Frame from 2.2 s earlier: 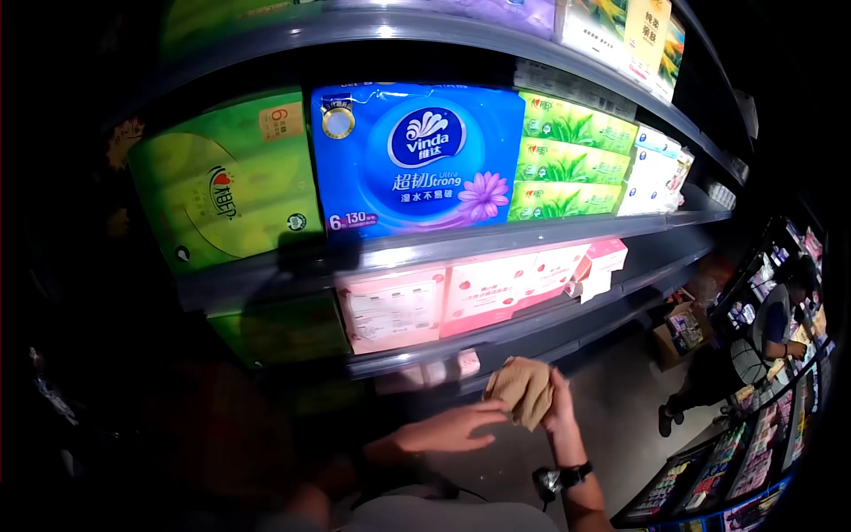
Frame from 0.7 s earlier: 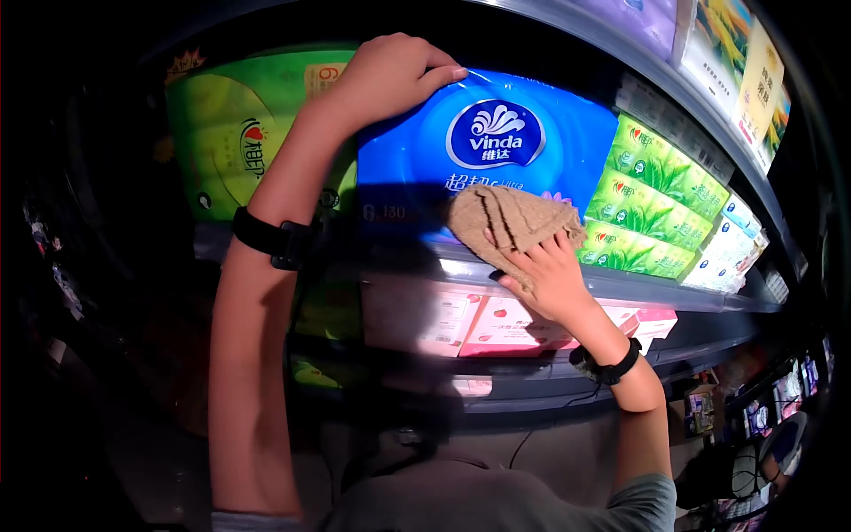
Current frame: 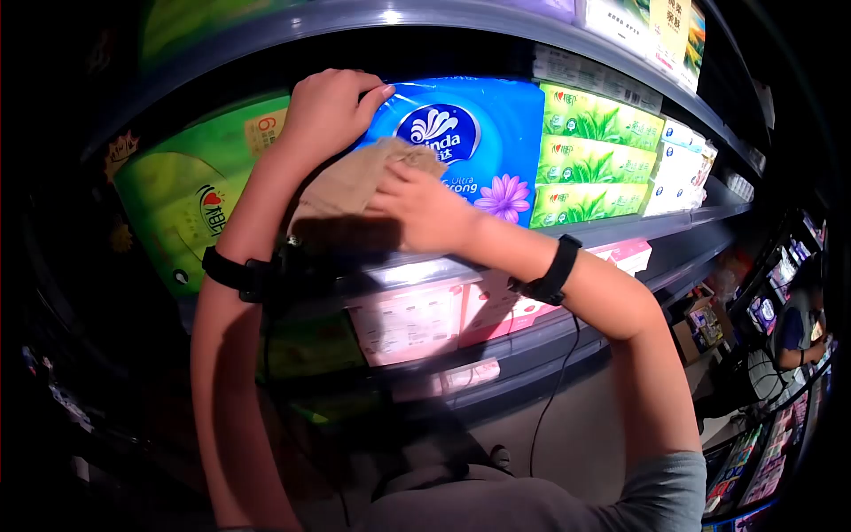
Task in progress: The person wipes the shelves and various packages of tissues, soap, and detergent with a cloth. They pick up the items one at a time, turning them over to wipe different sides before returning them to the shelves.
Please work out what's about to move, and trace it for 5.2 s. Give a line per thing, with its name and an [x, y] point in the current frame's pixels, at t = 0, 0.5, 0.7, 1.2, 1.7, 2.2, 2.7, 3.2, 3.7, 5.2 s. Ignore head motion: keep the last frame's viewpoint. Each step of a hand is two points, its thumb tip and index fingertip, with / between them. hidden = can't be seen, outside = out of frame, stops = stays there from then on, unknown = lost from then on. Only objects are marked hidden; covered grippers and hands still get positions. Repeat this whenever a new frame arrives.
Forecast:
tan cleaning cloth: [362, 193] [516, 147] [441, 212] [430, 218] [444, 143] [419, 235] [517, 198] [242, 160] [213, 210] [297, 361]
left hand: [386, 87]/[376, 87] [386, 85]/[376, 88] [387, 88]/[379, 87] [382, 88]/[373, 87] [388, 86]/[376, 84] [380, 89]/[369, 97] [349, 99]/[340, 66] [182, 128]/[187, 135] [203, 132]/[189, 120] [274, 322]/[278, 322]
right hand: [377, 233]/[353, 205] [484, 193]/[494, 145] [433, 261]/[417, 218] [437, 269]/[419, 232] [423, 208]/[410, 159] [419, 284]/[394, 242] [528, 193]/[516, 171] [239, 208]/[215, 170] [204, 262]/[188, 239] [292, 379]/[287, 368]

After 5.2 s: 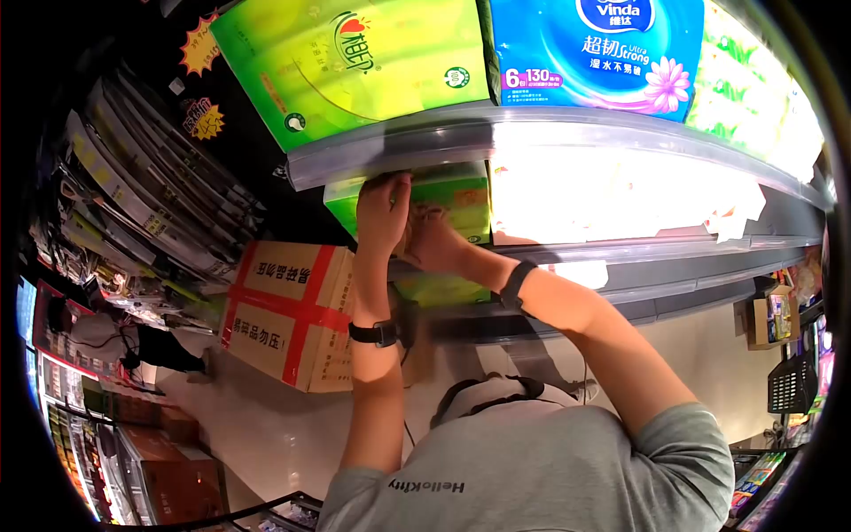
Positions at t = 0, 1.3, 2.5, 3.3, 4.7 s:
tan cleaning cloth: [418, 229] [574, 180] [640, 209] [695, 223] [796, 405]
left hand: [406, 176]/[408, 178] [508, 164]/[503, 157] [632, 176]/[635, 154] [668, 195]/[662, 172] [796, 397]/[798, 402]
right hand: [410, 248]/[404, 237] [555, 210]/[552, 180] [620, 221]/[636, 198] [689, 243]/[686, 224] [795, 414]/[799, 417]

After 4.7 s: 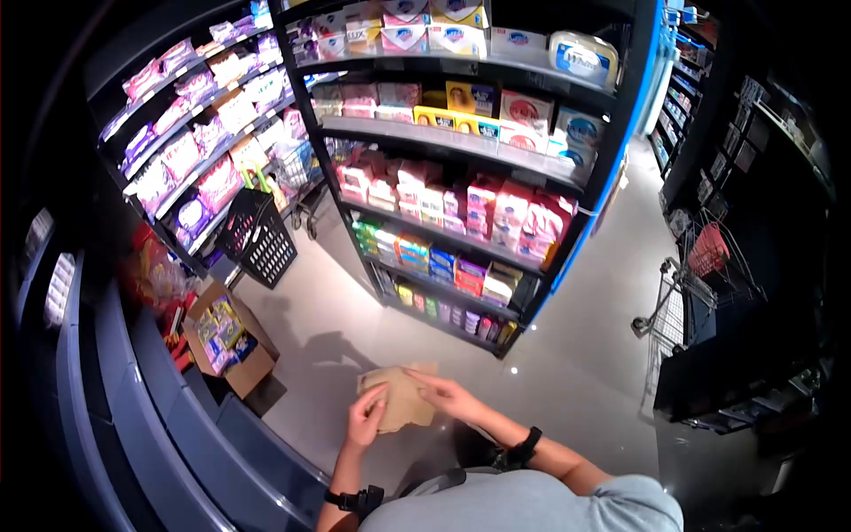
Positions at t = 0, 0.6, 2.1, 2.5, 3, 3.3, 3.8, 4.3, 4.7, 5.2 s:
tan cleaning cloth: [400, 396] [437, 156] [421, 151] [365, 141] [360, 140] [353, 142] [396, 169] [399, 189] [399, 191] [378, 182]
left hand: [383, 402]/[378, 380] [425, 156]/[426, 134] [409, 149]/[415, 134] [355, 143]/[359, 128] [349, 145]/[353, 130] [344, 145]/[350, 131] [364, 154]/[371, 137] [373, 190]/[385, 190] [374, 186]/[389, 190] [400, 131]/[404, 134]
right hand: [420, 394]/[407, 367] [453, 166]/[455, 146] [433, 161]/[442, 144] [375, 154]/[381, 132] [369, 150]/[373, 129] [366, 153]/[365, 127] [408, 163]/[416, 162] [376, 187]/[406, 185] [389, 196]/[399, 193] [418, 202]/[426, 176]

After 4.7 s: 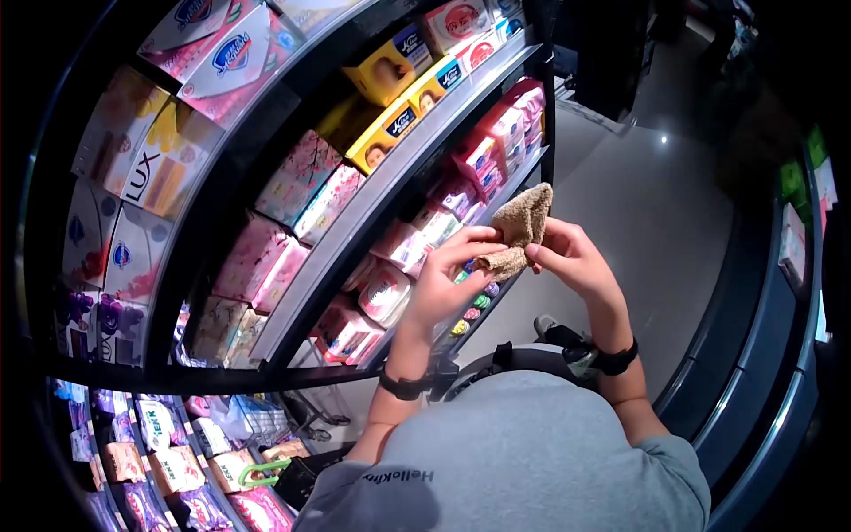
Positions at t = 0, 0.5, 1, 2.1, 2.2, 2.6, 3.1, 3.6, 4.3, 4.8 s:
tan cleaning cloth: [519, 229] [539, 241] [475, 224] [540, 165] [519, 201] [536, 206] [546, 182] [568, 163] [502, 229] [528, 258]
blue floral soap pack: [298, 177] [298, 177] [298, 177] [473, 181] [474, 177] [493, 166] [516, 160] [549, 170] [482, 273] [486, 296]
left hand: [487, 273]/[502, 248] [417, 181]/[426, 177] [387, 192]/[368, 176] [500, 177]/[435, 167] [503, 170]/[436, 163] [537, 156]/[470, 147] [547, 148]/[481, 127] [588, 184]/[512, 121] [513, 271]/[461, 235] [521, 311]/[461, 268]
right hand: [527, 246]/[512, 233] [614, 179]/[577, 151] [527, 206]/[517, 185] [535, 180]/[468, 139] [519, 178]/[440, 168] [516, 210]/[477, 167] [530, 225]/[487, 185] [507, 220]/[484, 168] [473, 269]/[450, 228] [491, 305]/[473, 239]

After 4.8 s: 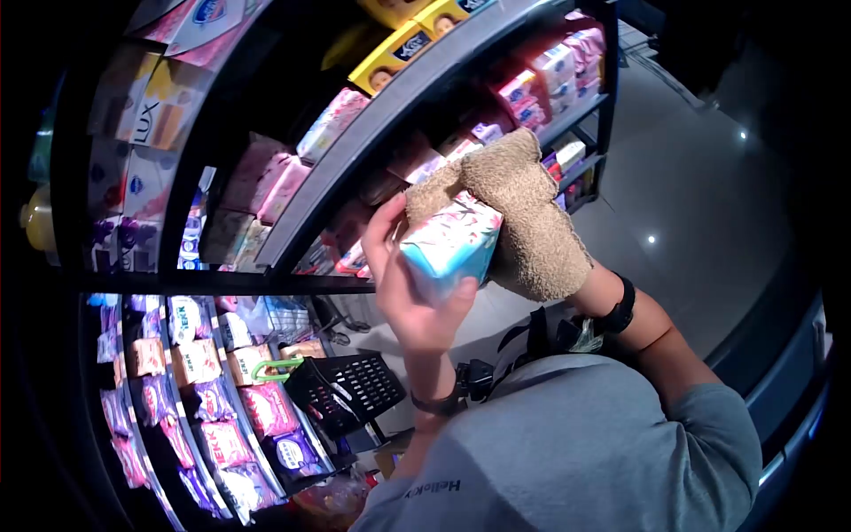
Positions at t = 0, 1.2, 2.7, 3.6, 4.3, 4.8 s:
tan cleaning cloth: [519, 213] [591, 321] hidden [522, 255] [444, 273] [442, 259]
blue floral soap pack: [452, 245] [540, 297] [663, 182] [491, 258] [431, 304] [433, 263]
left hand: [479, 272]/[428, 210] [564, 343]/[486, 240] [681, 211]/[642, 139] [450, 274]/[433, 236] [417, 331]/[384, 293] [412, 295]/[377, 258]
right hand: [469, 254]/[453, 179] [528, 322]/[516, 245] unknown

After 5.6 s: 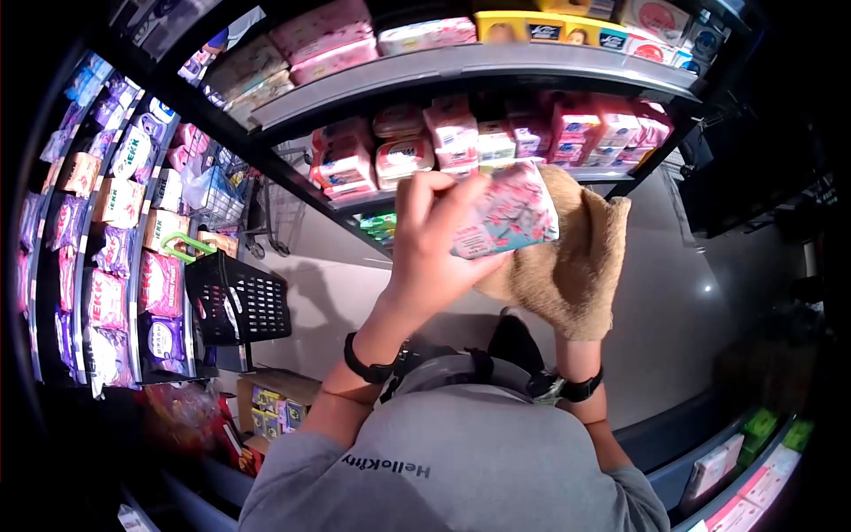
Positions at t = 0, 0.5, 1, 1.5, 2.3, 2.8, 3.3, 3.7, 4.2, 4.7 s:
tan cleaning cloth: [569, 255] [578, 185] [601, 246] [581, 247] [480, 201] [472, 226] [474, 243] [468, 244] [468, 211] [488, 204]
blue floral soap pack: [505, 210] [493, 130] [424, 5] [424, 5] [424, 5] hidden hidden hidden hidden hidden
pink floral soap pack: [319, 27] [319, 27] [319, 27] [322, 23] [450, 209] [443, 238] [438, 246] [419, 238] [426, 244] [443, 230]
left hand: [492, 246]/[478, 174] [490, 155]/[477, 78] [410, 16]/[382, 5] [318, 37]/[288, 35] [448, 210]/[420, 169] [463, 284]/[424, 196] [459, 280]/[403, 203] [440, 274]/[403, 204] [418, 268]/[406, 220] [420, 240]/[418, 208]
right hand: [613, 203]/[563, 178] [618, 127]/[571, 113] [639, 190]/[606, 181] [577, 219]/[579, 207] [491, 157]/[450, 153] [460, 188]/[426, 190] [416, 239]/[413, 207] [445, 231]/[438, 193] [419, 236]/[423, 186] [446, 233]/[453, 175]

